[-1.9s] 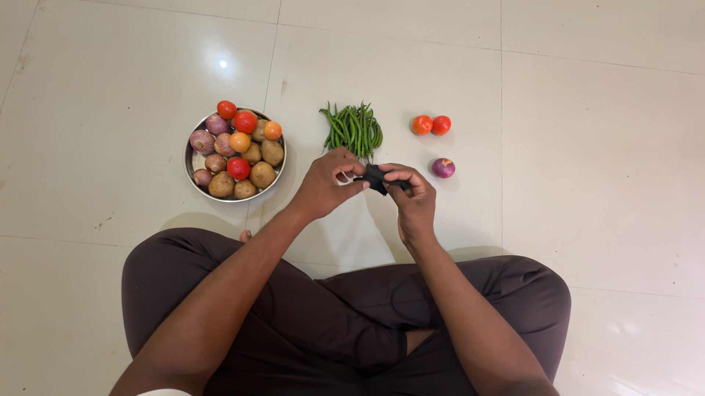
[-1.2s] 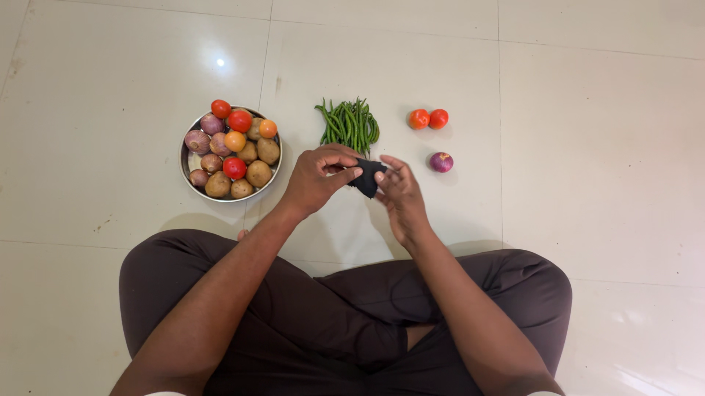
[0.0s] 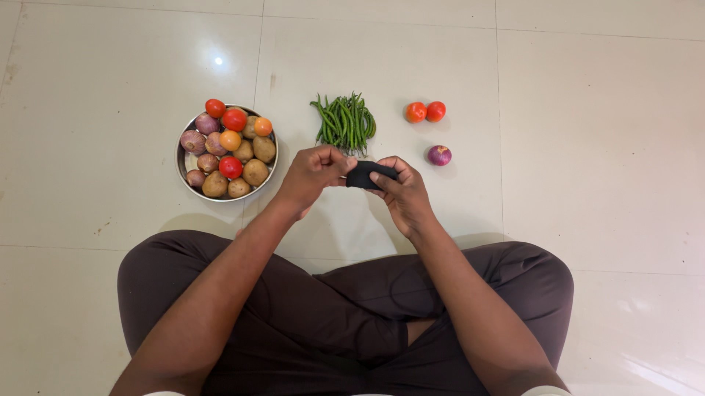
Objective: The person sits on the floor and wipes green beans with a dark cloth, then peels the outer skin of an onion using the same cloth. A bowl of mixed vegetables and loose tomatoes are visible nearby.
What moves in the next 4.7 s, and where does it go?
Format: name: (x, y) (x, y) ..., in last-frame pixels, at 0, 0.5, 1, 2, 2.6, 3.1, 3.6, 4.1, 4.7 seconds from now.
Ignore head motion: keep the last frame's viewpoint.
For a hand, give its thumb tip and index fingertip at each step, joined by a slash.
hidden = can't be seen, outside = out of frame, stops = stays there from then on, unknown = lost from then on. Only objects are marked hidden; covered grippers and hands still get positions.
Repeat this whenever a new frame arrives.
small black cloth: (370, 175) (371, 179) (381, 173) (377, 179) (378, 176) (402, 170) (418, 158) (362, 153) (369, 156)
pale pink onion: (216, 143) (216, 143) (216, 143) (216, 143) (215, 142) (213, 141) (362, 171) stops
left hand: (351, 162)/(345, 170) (358, 174)/(346, 170) (319, 147)/(316, 137) (222, 141)/(209, 131) (217, 136)/(215, 130) (217, 143)/(202, 125) (353, 171)/(357, 154) (363, 173)/(351, 152) (355, 174)/(357, 151)
right hand: (375, 174)/(378, 167) (373, 176)/(371, 165) (385, 170)/(384, 161) (380, 176)/(377, 168) (381, 172)/(377, 165) (409, 167)/(404, 157) (427, 158)/(421, 150) (378, 176)/(362, 160) (389, 175)/(377, 158)

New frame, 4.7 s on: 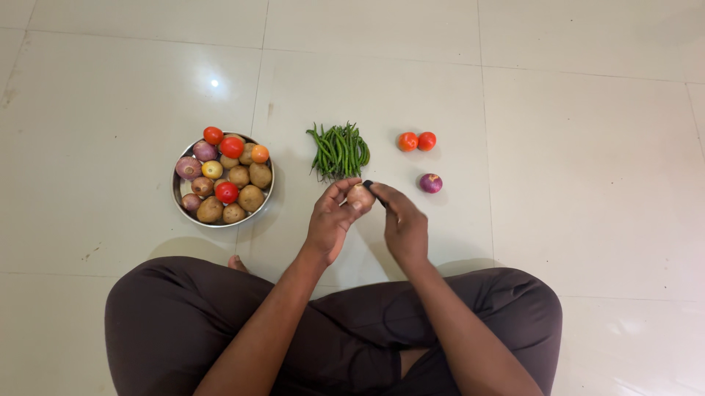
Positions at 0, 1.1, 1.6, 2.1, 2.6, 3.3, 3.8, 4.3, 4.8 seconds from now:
small black cloth: (370, 187) (386, 195) (384, 201) (376, 199) (367, 198) (373, 193) (366, 199) (371, 195) (375, 191)
left hand: (357, 204)/(358, 181) (369, 208)/(368, 189) (372, 212)/(367, 188) (370, 213)/(366, 186) (362, 203)/(362, 181) (370, 212)/(367, 182) (365, 206)/(363, 182) (370, 211)/(365, 181) (372, 218)/(364, 187)
right hand: (389, 206)/(378, 189) (389, 197)/(385, 186) (387, 203)/(380, 187) (386, 205)/(375, 193) (379, 210)/(366, 199) (383, 204)/(372, 192) (378, 210)/(365, 199) (382, 205)/(370, 193) (387, 201)/(375, 186)

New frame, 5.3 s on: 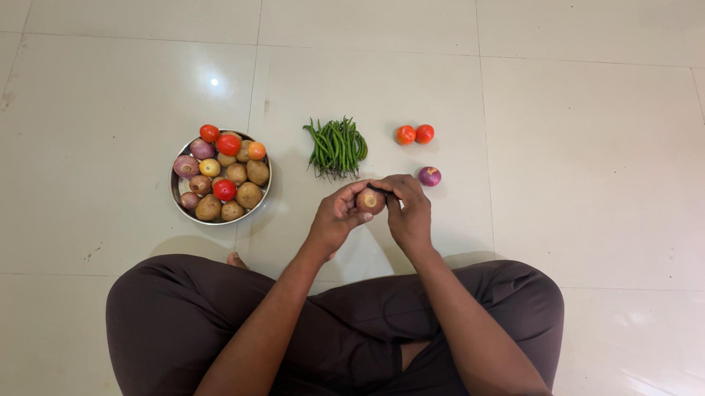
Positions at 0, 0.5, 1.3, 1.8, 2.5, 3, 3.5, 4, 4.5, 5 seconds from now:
small black cloth: (379, 188) (374, 191) (367, 196) (376, 197) (378, 196) (375, 202) (365, 191) (376, 197) (385, 191) (384, 197)
pale pink onion: (370, 200) (361, 194) (361, 198) (358, 193) (363, 199) (356, 188) (359, 187) (360, 191) (368, 194) (367, 200)
left hand: (370, 218)/(371, 184) (367, 212)/(367, 185) (372, 210)/(365, 187) (366, 201)/(356, 182) (373, 215)/(364, 186) (363, 200)/(352, 176) (362, 199)/(360, 174) (366, 202)/(363, 178) (365, 202)/(366, 181) (364, 207)/(364, 187)
right hand: (391, 196)/(376, 183) (376, 210)/(359, 199) (382, 209)/(368, 195) (378, 197)/(373, 182) (386, 201)/(368, 184) (381, 207)/(369, 190) (380, 202)/(366, 189) (383, 196)/(372, 181) (387, 192)/(375, 176) (383, 201)/(370, 187)

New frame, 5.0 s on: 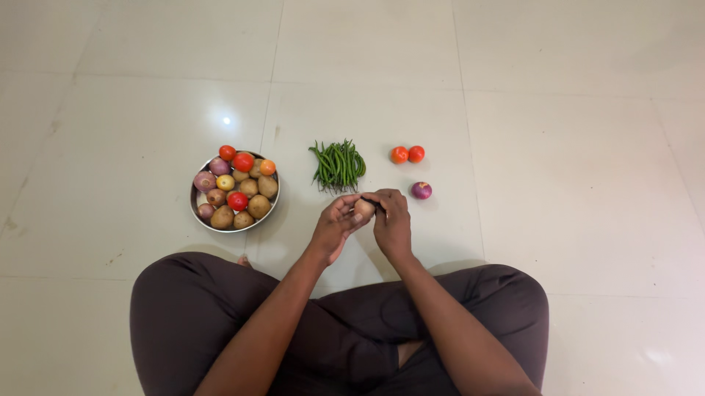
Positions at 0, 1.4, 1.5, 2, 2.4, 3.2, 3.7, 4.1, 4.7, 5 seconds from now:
small black cloth: (378, 205) hidden hidden hidden hidden (410, 168) (360, 174) (366, 182) (372, 192) (366, 189)
pale pink onion: (363, 209) hidden hidden (535, 277) (498, 247) (416, 180) (349, 181) (350, 181) (359, 197) (354, 189)
left hand: (360, 215)/(361, 198) (338, 287)/(336, 284) (341, 284)/(340, 279) (397, 291)/(372, 302) (339, 345)/(324, 350) (361, 213)/(363, 210) (352, 189)/(345, 175) (356, 189)/(345, 173) (360, 204)/(360, 179) (355, 194)/(355, 177)
right hand: (378, 209)/(366, 195) (536, 280)/(546, 262) (534, 279)/(545, 261) (525, 281)/(536, 264) (525, 282)/(536, 265) (403, 200)/(409, 164) (353, 197)/(354, 160) (364, 188)/(366, 169) (373, 191)/(362, 179) (373, 192)/(364, 179)

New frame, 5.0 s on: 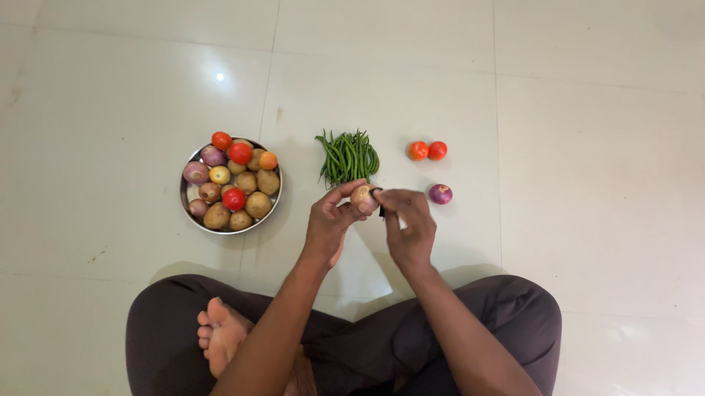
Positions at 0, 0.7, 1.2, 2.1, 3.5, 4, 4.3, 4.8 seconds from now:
small black cloth: (380, 204) (388, 207) (387, 203) (369, 195) (360, 196) (368, 206) (378, 201) (374, 192)
left hand: (366, 206)/(366, 184) (372, 219)/(372, 190) (368, 212)/(372, 192) (352, 201)/(359, 186) (370, 217)/(361, 190) (362, 212)/(349, 185) (366, 222)/(360, 188) (367, 225)/(365, 190)
right hand: (387, 206)/(380, 193) (394, 203)/(387, 190) (397, 206)/(384, 194) (382, 211)/(367, 197) (360, 224)/(364, 187) (375, 214)/(370, 197) (385, 204)/(376, 187) (386, 202)/(374, 190)

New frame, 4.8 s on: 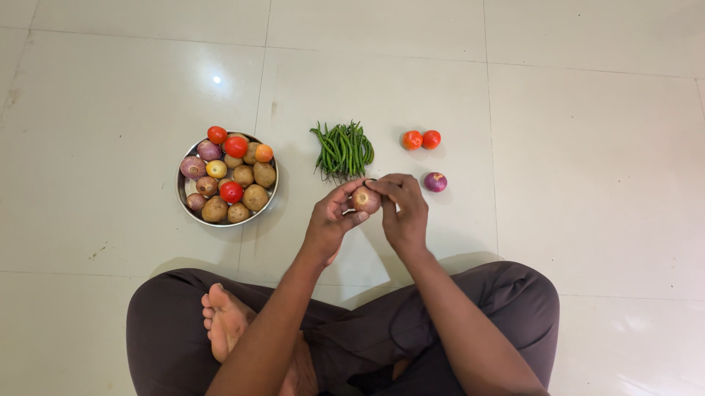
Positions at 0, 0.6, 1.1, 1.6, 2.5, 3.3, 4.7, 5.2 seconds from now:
small black cloth: (373, 183) (376, 195) (380, 198) (380, 198) (379, 197) (382, 194) (378, 203) (371, 204)
pale pink onion: (366, 199) (363, 196) (361, 201) (366, 200) (364, 200) (365, 199) (361, 196) (351, 191)
left hand: (367, 216)/(365, 181) (359, 211)/(357, 177) (366, 215)/(358, 183) (363, 214)/(361, 183) (366, 217)/(361, 183) (370, 216)/(365, 179) (364, 209)/(360, 181) (359, 202)/(347, 179)

